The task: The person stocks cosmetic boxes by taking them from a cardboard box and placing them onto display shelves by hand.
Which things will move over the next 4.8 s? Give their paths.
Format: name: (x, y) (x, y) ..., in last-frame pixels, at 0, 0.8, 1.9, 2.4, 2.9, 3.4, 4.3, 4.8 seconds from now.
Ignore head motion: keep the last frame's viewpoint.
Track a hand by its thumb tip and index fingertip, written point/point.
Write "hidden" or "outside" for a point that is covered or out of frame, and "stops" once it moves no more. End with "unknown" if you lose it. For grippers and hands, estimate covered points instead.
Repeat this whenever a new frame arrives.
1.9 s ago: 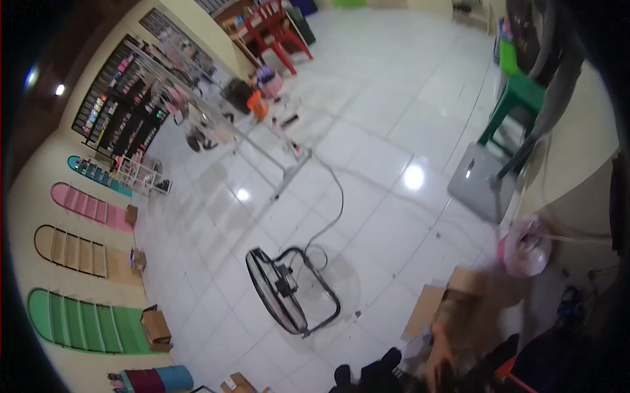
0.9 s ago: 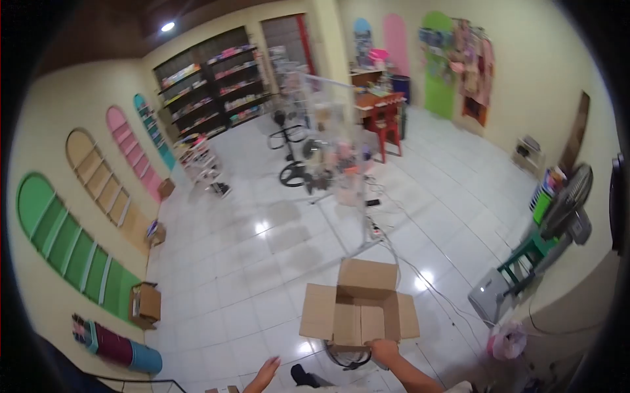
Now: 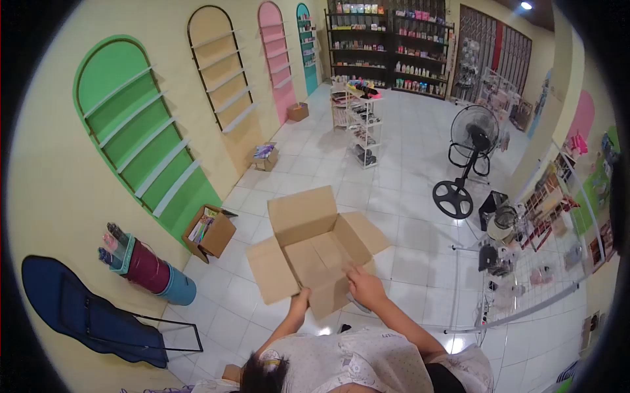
open cardboard box: (317, 253) (286, 154) (293, 106) (302, 92) (304, 82) (316, 77) (327, 74) (326, 81)
grey cloth: hidden (341, 143) (306, 92) (308, 82) (310, 72) (319, 66) (336, 66) (336, 70)
left hand: (307, 291)/(306, 288) (280, 161)/(282, 162) (284, 103)/(284, 111) (290, 90)/(290, 94) (295, 79)/(296, 83) (307, 73)/(305, 76) (322, 69)/(323, 72) (321, 77)/(321, 80)
right hand: (354, 283)/(347, 271) (346, 145)/(348, 145) (308, 96)/(308, 98) (311, 86)/(313, 88) (313, 75)/(314, 77) (322, 69)/(324, 71) (339, 69)/(341, 71) (338, 72)/(340, 74)

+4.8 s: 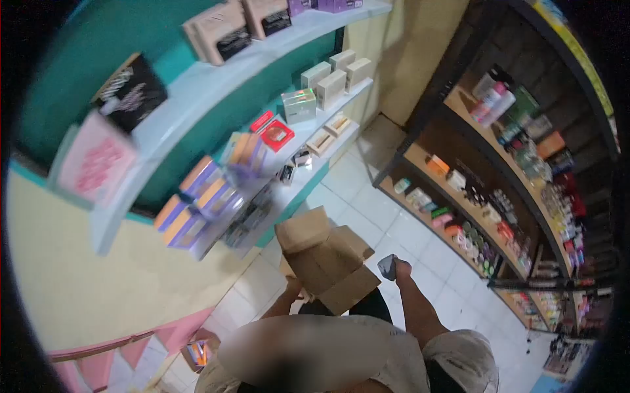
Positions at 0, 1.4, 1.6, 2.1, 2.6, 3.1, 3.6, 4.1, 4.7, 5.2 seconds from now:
open cardboard box: (325, 263) (317, 226) stops
grey cloth: (388, 266) hidden hidden hidden (371, 239) stops
small light blue cosmetic box: hidden (235, 239) (235, 237) (299, 254) (305, 226) (301, 228) stops
pair of light blue cosmetic boxes: hidden (249, 212) (249, 212) (249, 212) (249, 212) (249, 212) (249, 212) (246, 216) (305, 223) (307, 222)
left hand: (300, 275)/(298, 278) (233, 247)/(209, 247) (239, 235)/(218, 230) (303, 256)/(290, 246) (310, 246)/(299, 238) (311, 248)/(299, 240) (279, 247)/(276, 245) (255, 221)/(236, 215) (304, 229)/(295, 220) (308, 244)/(297, 235)
right hand: (393, 254)/(393, 261) (356, 217)/(358, 210) (340, 226)/(340, 220) (307, 254)/(301, 243) (306, 227)/(306, 223) (304, 227)/(303, 220) (308, 213)/(308, 210) (315, 219)/(311, 218) (311, 227)/(310, 222) (310, 222)/(313, 221)

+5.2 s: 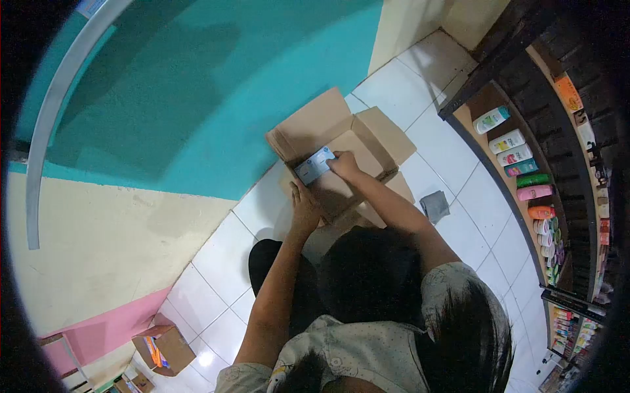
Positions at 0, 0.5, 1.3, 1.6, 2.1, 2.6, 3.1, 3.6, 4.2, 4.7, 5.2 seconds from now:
small light blue cosmetic box: hidden hidden hidden hidden (337, 155) (320, 185) (319, 186) (341, 175) (371, 155) (347, 173) (321, 182)
large light blue cosmetic box: hidden hidden hidden hidden hidden hidden hidden hidden (330, 180) (327, 190) (324, 195)
left hand: (320, 202)/(300, 181) (298, 179)/(290, 154) unknown
right hand: (327, 159)/(333, 158) (349, 139)/(353, 134) unknown

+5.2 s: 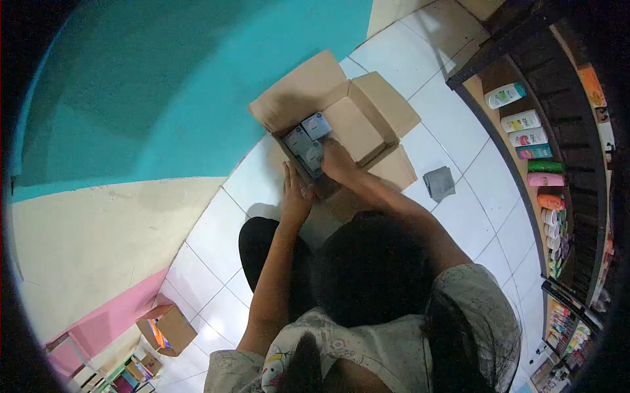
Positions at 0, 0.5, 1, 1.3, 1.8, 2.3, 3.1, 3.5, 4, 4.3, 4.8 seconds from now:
pair of pink and black boxes: hidden hidden hidden hidden hidden hidden hidden (315, 179) (323, 185) (327, 173) (356, 114)
pink and black cosmetic box: hidden hidden hidden hidden hidden hidden hidden (342, 124) (331, 115) (330, 113) (324, 110)
right hand: (323, 159)/(325, 149) (320, 128)/(321, 121) (322, 155)/(326, 150) (321, 154)/(326, 148) (314, 155)/(328, 149) unknown

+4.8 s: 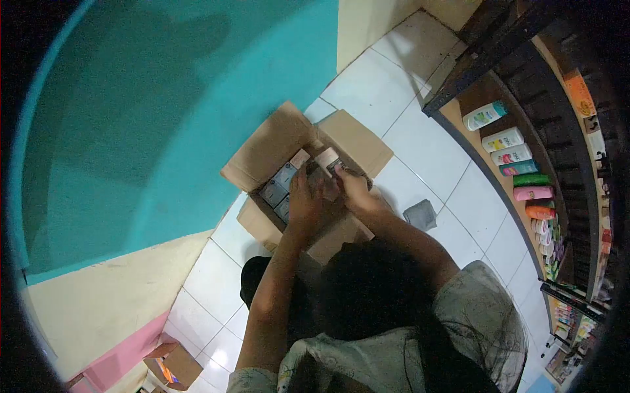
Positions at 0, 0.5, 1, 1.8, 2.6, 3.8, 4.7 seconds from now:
pair of pink and black boxes: (330, 161) (322, 151) (311, 144) (312, 152) stops
left hand: (320, 185)/(308, 168) (309, 196)/(307, 179) (309, 196)/(306, 178) (333, 228)/(327, 220) (332, 254)/(332, 234) (299, 250)/(296, 237) (301, 245)/(292, 229)
right hand: (337, 166)/(336, 170) (325, 153)/(332, 158) (322, 148)/(318, 149) (313, 133)/(299, 138) unknown

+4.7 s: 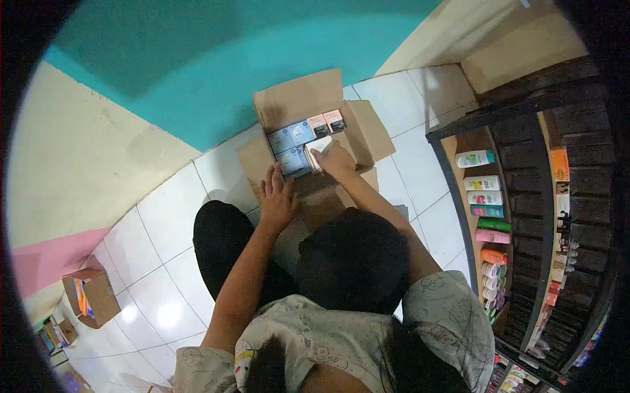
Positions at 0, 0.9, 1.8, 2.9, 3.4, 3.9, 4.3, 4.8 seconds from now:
right hand: (311, 153)/(337, 143) (324, 170)/(329, 130) (321, 169)/(326, 127) unknown

